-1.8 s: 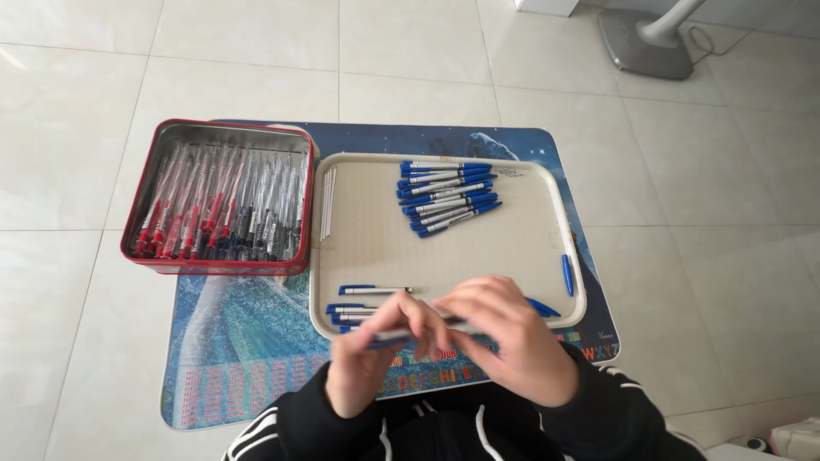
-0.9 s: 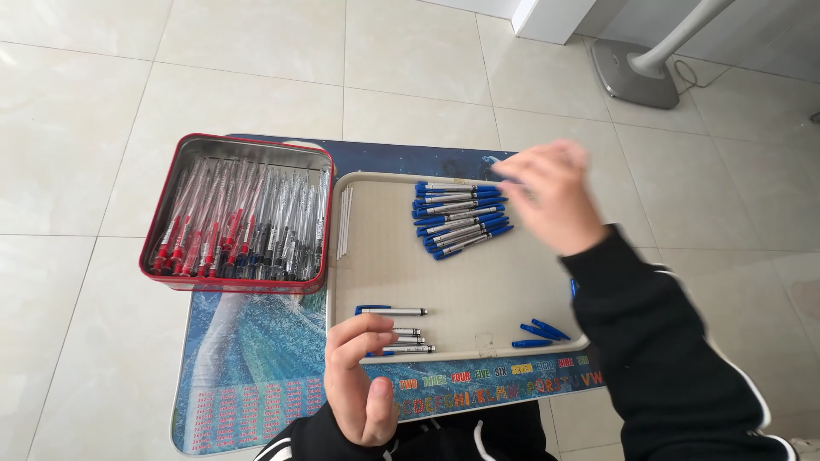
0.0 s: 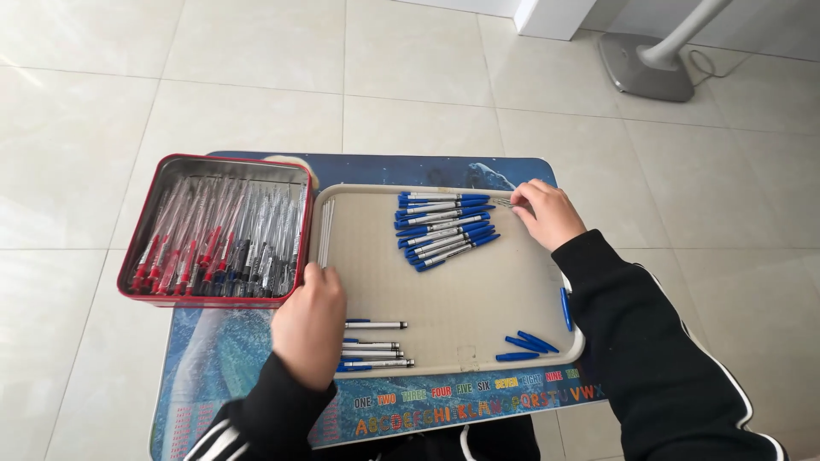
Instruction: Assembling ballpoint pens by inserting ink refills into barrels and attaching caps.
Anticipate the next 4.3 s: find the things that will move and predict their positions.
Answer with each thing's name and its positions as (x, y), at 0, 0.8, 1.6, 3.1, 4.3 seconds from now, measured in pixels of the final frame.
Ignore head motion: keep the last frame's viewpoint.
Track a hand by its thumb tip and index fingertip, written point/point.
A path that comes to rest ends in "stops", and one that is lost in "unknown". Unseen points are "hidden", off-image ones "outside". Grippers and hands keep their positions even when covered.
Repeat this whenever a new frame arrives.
white pen barrel with blue clip: (372, 324) (372, 324) (372, 324) (372, 324) (394, 311)
blue pen tip cap: (565, 309) (565, 309) (565, 309) (509, 344) (472, 324)
thin white ink refill: hidden (360, 244) (489, 374) (454, 343) (435, 317)
small metal spring: hidden hidden (527, 340) (479, 341) hidden
left hand: (318, 299)/(325, 299) (340, 282)/(331, 273) (441, 420)/(441, 407) (383, 359)/(412, 346) (389, 316)/(390, 317)
right hand: (517, 208)/(517, 208) (542, 279)/(533, 275) (522, 347)/(519, 340) (511, 346)/(514, 340) (471, 329)/(472, 319)

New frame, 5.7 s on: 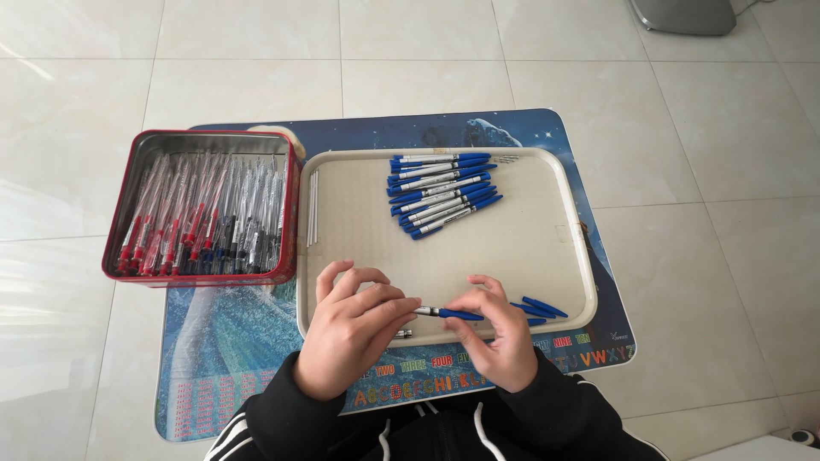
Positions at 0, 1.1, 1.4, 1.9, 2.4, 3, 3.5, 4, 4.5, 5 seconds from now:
white pen barrel with blue clip: (395, 307) (394, 312) (377, 332) (317, 349) (295, 349) (307, 377) (417, 180) hidden hidden hidden
blue pen tip cap: (461, 315) (455, 314) (453, 332) (401, 347) (388, 343) hidden hidden hidden hidden hidden
thin white ink refill: hidden hidden hidden hidden hidden hidden hidden hidden (312, 218) (456, 277)
left hand: (411, 310)/(417, 304) (407, 313)/(415, 307) (311, 343)/(368, 258) (257, 332)/(331, 348) (217, 331)/(329, 318) (252, 383)/(316, 390) (206, 377)/(253, 314) (207, 369)/(272, 340) (207, 337)/(273, 328) (354, 290)/(352, 288)
right hand: (448, 319)/(447, 317) (448, 316)/(446, 316) (441, 338)/(436, 331) (468, 346)/(455, 315) (483, 341)/(475, 306) (379, 353)/(381, 349) (461, 181)/(457, 176) (310, 196)/(308, 207) (296, 215)/(323, 226) (440, 233)/(449, 234)

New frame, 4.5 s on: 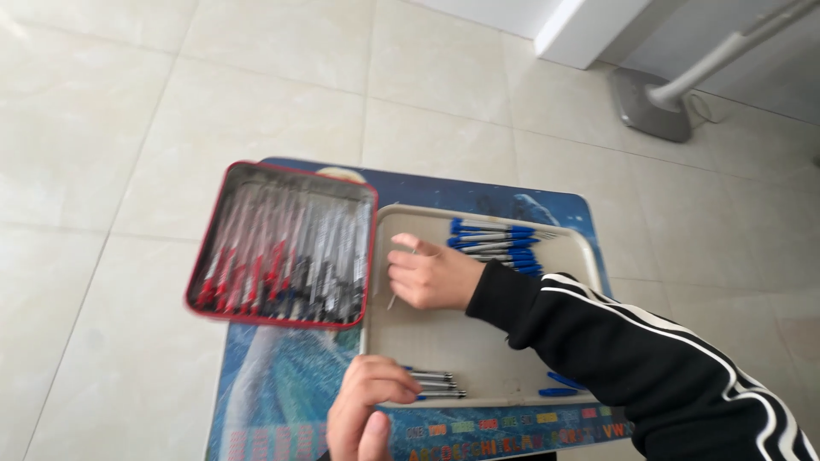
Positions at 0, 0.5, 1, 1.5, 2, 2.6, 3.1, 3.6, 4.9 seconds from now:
thin white ink refill: (402, 275) (518, 347) (501, 351) (546, 371) (492, 369) (498, 362) (564, 391) (557, 394) (530, 385)
small metal spring: hidden hidden hidden hidden (550, 228) (562, 290) (579, 381) (576, 390) (551, 382)
left hand: (377, 413)/(413, 401) (445, 355)/(442, 353) (489, 373)/(487, 364) (545, 368)/(545, 382) (495, 359)/(499, 369) (506, 364)/(512, 369) (561, 403)/(566, 385) (560, 405)/(561, 384) (536, 392)/(535, 376)
right hand: (391, 272)/(408, 284) (505, 302)/(513, 303) (515, 343)/(510, 352) (551, 386)/(542, 343) (560, 230)/(555, 233) (581, 275)/(574, 273) (590, 378)/(577, 376) (584, 393)/(573, 382) (576, 380)/(573, 370)

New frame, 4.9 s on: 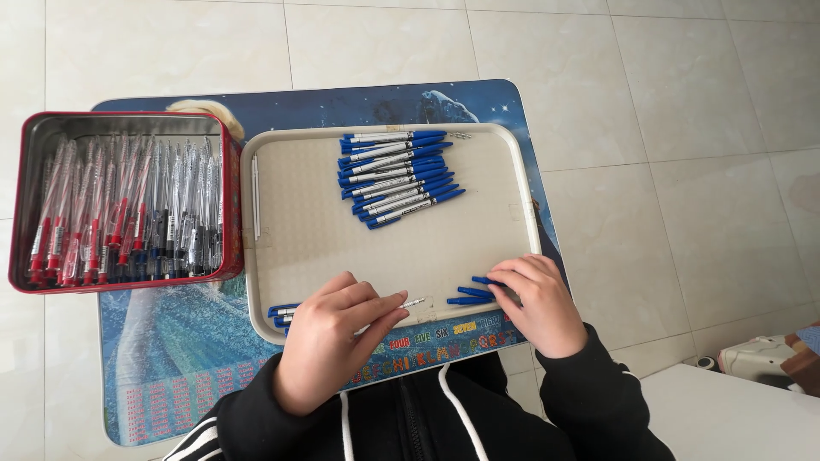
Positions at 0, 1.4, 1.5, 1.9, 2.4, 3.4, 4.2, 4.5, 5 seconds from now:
white pen barrel with blue clip: (290, 309) (290, 309) (334, 302) (330, 297) (368, 310) (371, 317) (371, 315) (360, 311) (304, 312)
blue pen tip cap: (491, 280) (446, 280) (447, 278) (446, 278) (419, 299) (428, 310) (429, 304) (421, 311) (393, 313)
thin white ink refill: (397, 307) (402, 280) (401, 276) (400, 277) hidden hidden hidden hidden hidden
left hand: (403, 313)/(404, 297) (346, 302)/(332, 304) (340, 303)/(338, 299) (345, 285)/(352, 285) (382, 303)/(386, 298) (389, 319)/(396, 309) (391, 322)/(390, 309) (285, 320)/(401, 320) (243, 293)/(331, 305)
right hand: (491, 288)/(487, 279) (443, 291)/(434, 279) (441, 289)/(437, 277) (442, 286)/(435, 274) (420, 304)/(412, 292) (423, 313)/(421, 316) (414, 315)/(408, 308) (411, 326)/(411, 317) (460, 292)/(435, 275)

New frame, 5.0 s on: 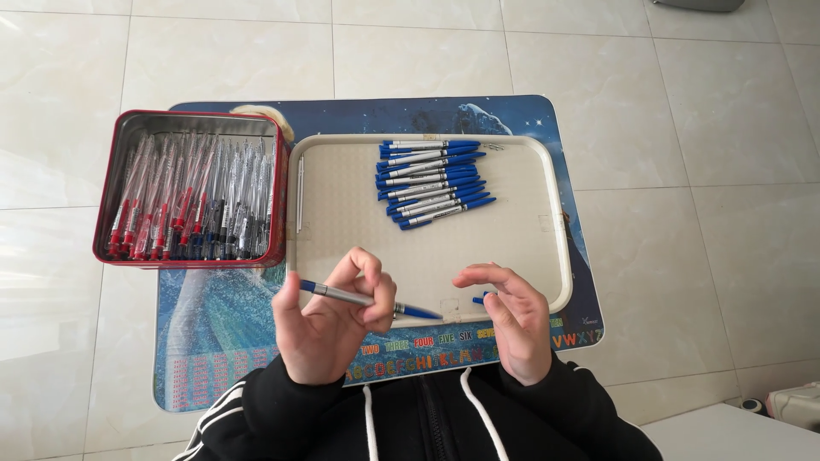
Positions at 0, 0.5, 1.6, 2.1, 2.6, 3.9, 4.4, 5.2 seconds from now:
white pen barrel with blue clip: (346, 296) (337, 295) (437, 223) stops
blue pen tip cap: (422, 312) (425, 291) (485, 208) stops
thin white ink refill: hidden hidden hidden (308, 186) (326, 215) (447, 312) (447, 313) (441, 312)
small metal spring: hidden hidden hidden hidden (497, 153) (473, 301) (474, 302) (463, 308)
left hand: (294, 274)/(368, 295) (255, 279)/(359, 293) (326, 266)/(323, 250) (316, 235)/(312, 225) (319, 254)/(320, 247) (416, 321)/(403, 332) (416, 321)/(402, 334) (417, 315)/(412, 316)
right hand: (488, 295)/(464, 277) (491, 291)/(472, 272) (478, 170)/(477, 164) (503, 158)/(496, 146) (505, 157)/(501, 153) (483, 299)/(474, 294) (487, 301)/(480, 297) (510, 306)/(502, 290)

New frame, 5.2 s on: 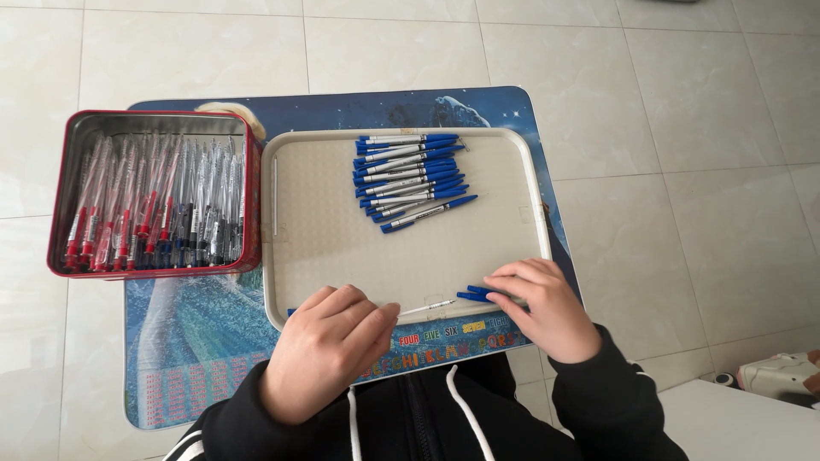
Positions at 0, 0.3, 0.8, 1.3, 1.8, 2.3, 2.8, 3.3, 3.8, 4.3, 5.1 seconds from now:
white pen barrel with blue clip: (313, 313) (313, 313) (313, 313) (313, 313) (313, 313) (354, 278) (380, 295) (392, 305) (392, 304) (391, 305) (380, 307)
blue pen tip cap: (482, 291) (490, 279) (466, 297) (455, 299) (473, 274) (457, 277) (433, 294) (442, 305) stops
thin white ink refill: (418, 309) (416, 307) (417, 302) (418, 305) (439, 263) (414, 275) hidden hidden hidden hidden hidden
left hand: (394, 313)/(389, 314) (394, 311)/(390, 311) (392, 305)/(392, 303) (393, 305)/(397, 305) (342, 305)/(335, 314) (350, 280)/(351, 278) (388, 293)/(384, 295) (399, 308)/(396, 301) (401, 309)/(398, 301) (399, 309)/(396, 301) (395, 324)/(386, 296)
right hand: (490, 298)/(481, 282) (490, 286)/(490, 279) (469, 295)/(472, 298) (456, 301)/(462, 300) (472, 283)/(465, 269) (459, 282)/(449, 271) (435, 298)/(426, 287) (436, 306)/(436, 301) (437, 310)/(438, 303) (433, 312)/(430, 303) (439, 311)/(430, 311)

